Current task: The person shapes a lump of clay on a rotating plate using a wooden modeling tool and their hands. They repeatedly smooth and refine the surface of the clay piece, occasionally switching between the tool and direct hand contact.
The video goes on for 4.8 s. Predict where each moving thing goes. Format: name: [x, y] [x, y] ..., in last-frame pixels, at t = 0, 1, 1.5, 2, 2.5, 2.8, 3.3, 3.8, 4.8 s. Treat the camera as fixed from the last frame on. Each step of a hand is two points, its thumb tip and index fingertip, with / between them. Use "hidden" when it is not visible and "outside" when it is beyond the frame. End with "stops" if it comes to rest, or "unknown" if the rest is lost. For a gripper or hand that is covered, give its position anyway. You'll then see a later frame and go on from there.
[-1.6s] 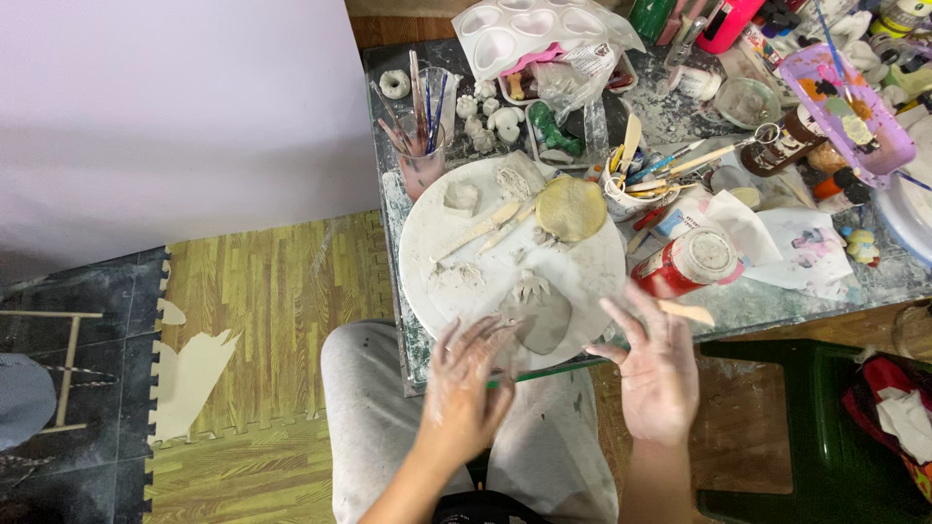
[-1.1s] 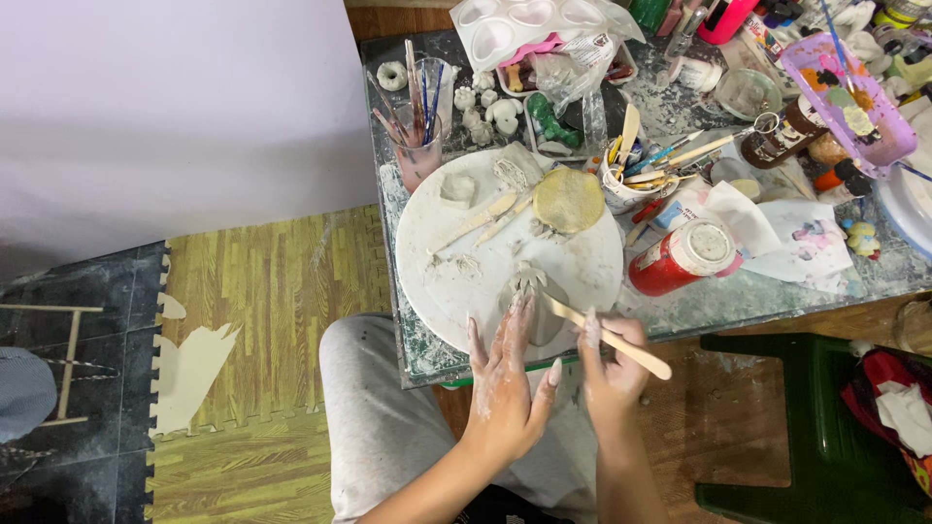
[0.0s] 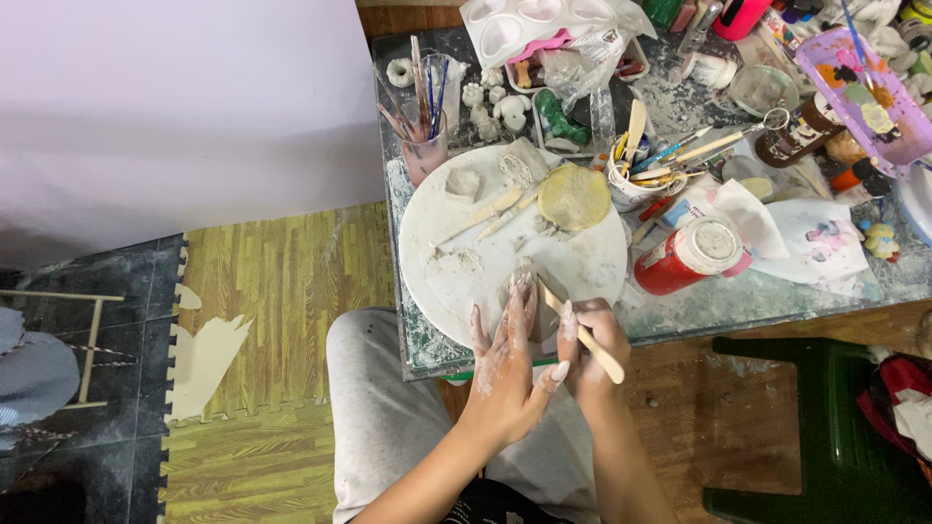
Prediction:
wooden modeling tool: [581, 332] [572, 339] [616, 340] [583, 330] [655, 287] [626, 286] [618, 270] [584, 247] [583, 231]
flat gray clay piece: [537, 301] [534, 307] [537, 306] [537, 307] [533, 300] [519, 301] stops
left hand: [568, 368]/[515, 289] [545, 339]/[515, 258] [540, 327]/[502, 251] [541, 346]/[519, 279] [517, 323]/[482, 266] [494, 303]/[470, 245] [497, 313]/[485, 253] stops
right hand: [569, 316]/[579, 319] [556, 324]/[565, 319] [594, 320]/[601, 319] [568, 315]/[578, 315] [649, 280]/[640, 277] [631, 291]/[672, 240] [615, 262]/[588, 267] [581, 262]/[563, 246] [578, 243]/[566, 231]

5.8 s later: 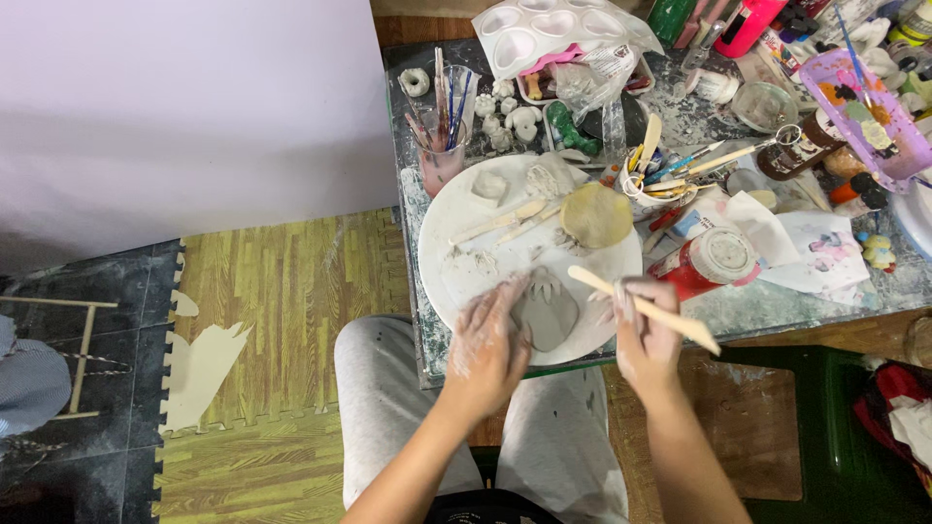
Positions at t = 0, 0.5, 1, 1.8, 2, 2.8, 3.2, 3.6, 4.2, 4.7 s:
wooden modeling tool: [642, 307] [662, 329] [635, 339] [608, 347] [603, 341] [636, 338] [610, 335] [631, 324] [608, 328] [613, 331]
left hand: [523, 337]/[516, 278] [518, 341]/[502, 284] [512, 312]/[502, 259] [546, 338]/[550, 270] [554, 351]/[554, 271] [563, 353]/[527, 261] [566, 363]/[542, 271] [561, 363]/[540, 277] [567, 367]/[550, 276] [566, 359]/[557, 281]
right hand: [618, 301]/[624, 288] [643, 319]/[641, 308] [650, 349]/[637, 310] [594, 337]/[597, 328] [587, 331]/[588, 321] [614, 324]/[620, 317] [589, 323]/[588, 311] [610, 316]/[616, 308] [590, 315]/[595, 313] [593, 319]/[591, 312]

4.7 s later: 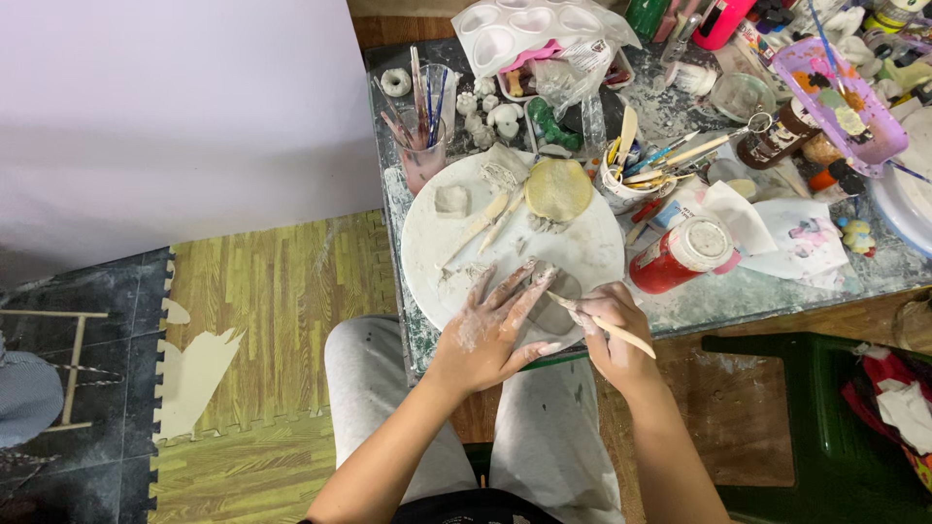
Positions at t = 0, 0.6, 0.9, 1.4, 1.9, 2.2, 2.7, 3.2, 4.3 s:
wooden modeling tool: [601, 323] [611, 321] [620, 308] [607, 302] [589, 309] [571, 304] [604, 306] [646, 283] [562, 264]
flat gray clay piece: [550, 300] [551, 298] [552, 297] [542, 289] [537, 284] [537, 283] [542, 282] [545, 284] [522, 305]
left hand: [555, 352]/[544, 275] [553, 347]/[535, 271] [551, 346]/[541, 269] [527, 306]/[505, 242] [512, 297]/[494, 234] [516, 299]/[499, 238] [517, 302]/[503, 241] [532, 315]/[532, 257] [396, 336]/[395, 327]
right hand: [581, 312]/[579, 305] [582, 309]/[585, 310] [602, 300]/[603, 295] [586, 287]/[589, 283] [570, 291]/[574, 289] [553, 289]/[557, 285] [586, 293]/[589, 290] [623, 265]/[627, 264] [754, 307]/[721, 294]

